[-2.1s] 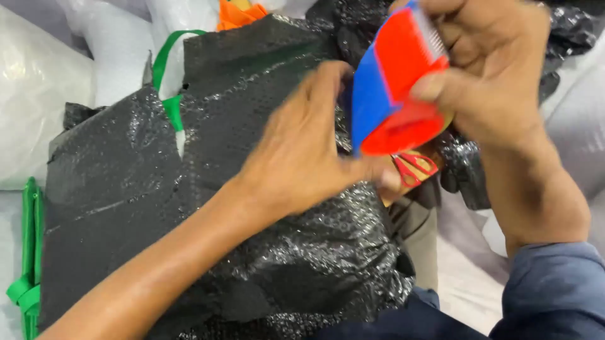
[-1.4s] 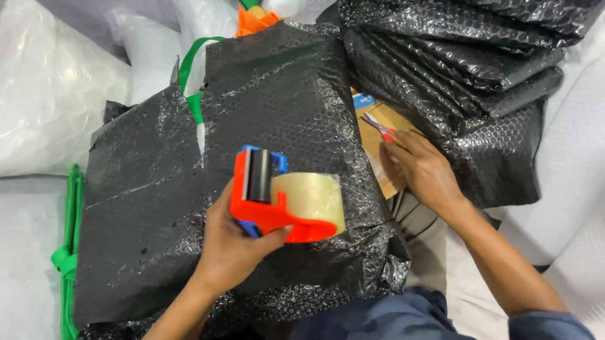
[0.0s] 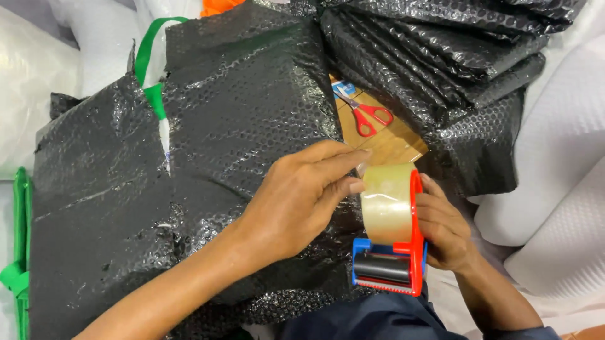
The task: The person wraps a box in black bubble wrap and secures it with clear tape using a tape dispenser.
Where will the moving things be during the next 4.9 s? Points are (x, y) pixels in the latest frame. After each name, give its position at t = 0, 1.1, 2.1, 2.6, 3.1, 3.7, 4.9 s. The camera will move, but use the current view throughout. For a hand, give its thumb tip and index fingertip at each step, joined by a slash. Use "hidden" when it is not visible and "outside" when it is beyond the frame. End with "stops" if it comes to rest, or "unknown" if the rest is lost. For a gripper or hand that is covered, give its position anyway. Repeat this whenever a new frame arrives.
red and blue tape dispenser: (389, 229) (412, 194) (412, 201) (410, 195) (409, 193) (420, 189) (386, 140)
strip of clear tape: hidden (383, 159) (367, 156) (376, 166) (370, 162) (367, 147) (194, 164)
left hand: (359, 183)/(370, 157) (375, 155)/(368, 159) (374, 164)/(372, 116) (376, 151)/(375, 160) (367, 150)/(367, 154) (349, 131)/(348, 137) (165, 159)/(162, 153)
right hand: (413, 241)/(411, 227) (437, 226)/(438, 210) (422, 217)/(444, 214) (427, 237)/(446, 207) (423, 226)/(442, 207) (431, 220)/(450, 203) (371, 165)/(389, 160)

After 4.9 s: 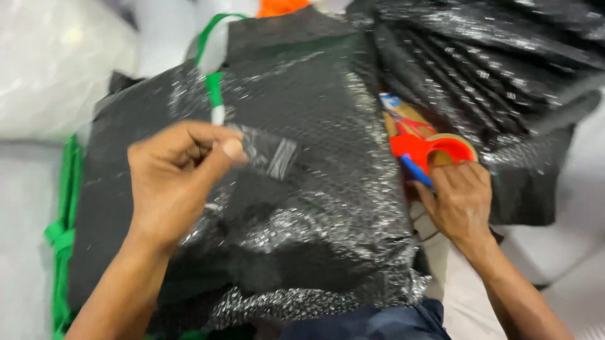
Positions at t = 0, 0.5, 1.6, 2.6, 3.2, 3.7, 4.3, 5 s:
black bubble-wrapped box: (246, 179) (246, 179) (236, 167) (237, 165) (228, 165) (223, 164) (237, 164) (233, 163)
strip of clear tape: (265, 151) (165, 123) (168, 81) (144, 78) (166, 102) (144, 97) (201, 126) (204, 128)
left hand: (240, 142)/(238, 137) (142, 120)/(144, 118) (215, 121)/(174, 85) (141, 78)/(135, 75) (176, 118)/(166, 103) (163, 129)/(144, 108) (200, 129)/(196, 128) (200, 124)/(197, 130)
right hand: (413, 178)/(433, 176) (332, 121)/(310, 108) (200, 87)/(207, 95) (218, 116)/(179, 105) (210, 109)/(173, 103) (206, 89)/(203, 102) (218, 108)/(216, 107) (224, 116)/(220, 109)

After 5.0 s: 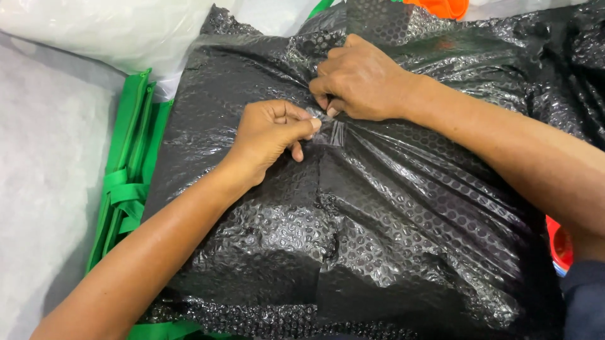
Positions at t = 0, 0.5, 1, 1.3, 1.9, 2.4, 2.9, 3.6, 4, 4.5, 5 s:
black bubble-wrapped box: (331, 175) (334, 174) (331, 178) (334, 178) (332, 181) (332, 190) (332, 190) (330, 175) (333, 184) (331, 180) (337, 183)
left hand: (319, 122)/(312, 127) (327, 135)/(312, 134) (327, 138)/(313, 134) (328, 129)/(314, 135) (324, 163)/(319, 125) (312, 157)/(291, 101) (249, 267)/(224, 205) (283, 307)/(306, 290) outside/(299, 302) (366, 336)/(385, 336) (353, 300)/(356, 294)
right hand: (329, 112)/(331, 103) (329, 114)/(335, 92) (339, 137)/(337, 110) (337, 137)/(337, 105) (339, 139)/(343, 102) (364, 205)/(338, 120) outside/(404, 270) outside (510, 336)/outside (527, 328)/(516, 327) outside/(531, 327)

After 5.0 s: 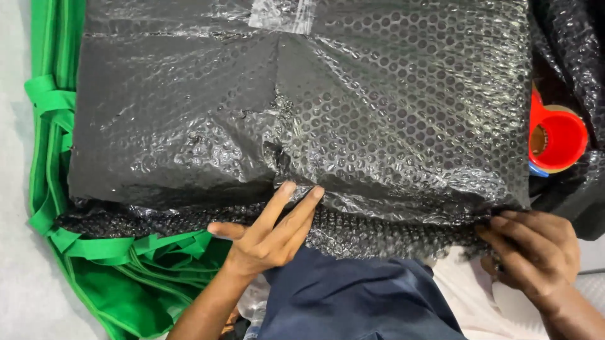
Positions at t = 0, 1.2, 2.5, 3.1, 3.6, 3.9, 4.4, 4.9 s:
black bubble-wrapped box: (293, 90) (293, 75) (332, 69) (328, 69) (307, 77) (301, 80) (312, 74) (317, 67)
left hand: (307, 211)/(314, 207) (392, 207)/(395, 193) (450, 214)/(440, 172) (434, 200)/(435, 172) (439, 188)/(438, 168) (372, 215)/(380, 203) (168, 244)/(132, 229) (95, 233)/(121, 228)
right hand: (483, 257)/(482, 230) (486, 185)/(498, 199) (482, 223)/(479, 220) (508, 186)/(502, 209) (419, 221)/(444, 183) (455, 156)/(453, 165) (477, 190)/(485, 152) (506, 145)/(494, 138)

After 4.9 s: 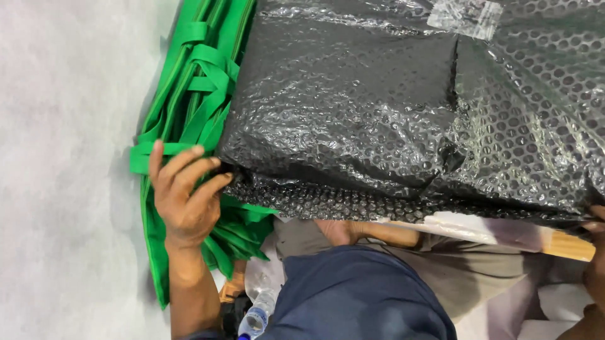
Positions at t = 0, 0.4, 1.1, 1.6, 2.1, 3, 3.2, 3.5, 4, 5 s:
black bubble-wrapped box: (440, 90) (447, 93) (447, 99) (455, 93) (473, 87) (468, 77) (466, 73) (465, 75) (467, 79) (465, 90)
left hand: (212, 175)/(229, 178) (243, 178)/(247, 168) (337, 192)/(343, 193) (389, 190)/(394, 189) (395, 207)/(391, 185) (412, 187)/(436, 147) (411, 181)/(441, 151) (429, 166)/(446, 145) (426, 157)/(435, 149) (429, 156)/(453, 148)
right hand: (603, 230)/(589, 218) (600, 227)/(594, 221) (585, 219)/(596, 214) (601, 215)/outside (473, 211)/(454, 205) (485, 181)/(465, 172) (477, 197)/(462, 179) (452, 182)/(444, 178) (452, 185)/(441, 178) (445, 230)/(463, 225)

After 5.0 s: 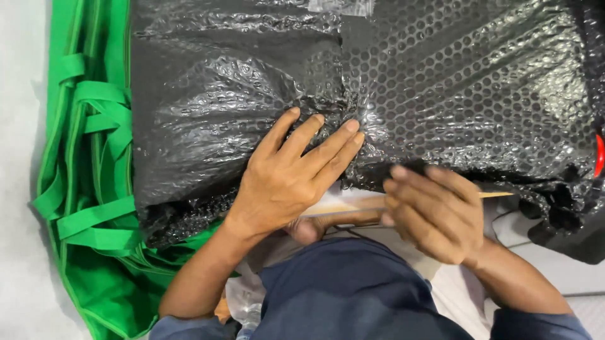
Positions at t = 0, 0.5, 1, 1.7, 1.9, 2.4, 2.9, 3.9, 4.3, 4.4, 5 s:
left hand: (340, 147)/(359, 134) (339, 151)/(359, 135) (362, 216)/(360, 136) (353, 203)/(362, 139) (364, 212)/(361, 139) (357, 165)/(359, 139) (350, 164)/(362, 136) (321, 195)/(318, 181) (207, 212)/(207, 203) (195, 214)/(201, 207) (168, 198)/(180, 195)
right hand: (379, 212)/(391, 204) (355, 192)/(372, 191) (352, 209)/(368, 199) (379, 190)/(372, 184) (373, 176)/(370, 181) (372, 162)/(371, 160) (376, 157)/(367, 158) (364, 148)/(375, 146) (363, 149)/(375, 148) (362, 148)/(376, 148) (365, 145)/(378, 143)

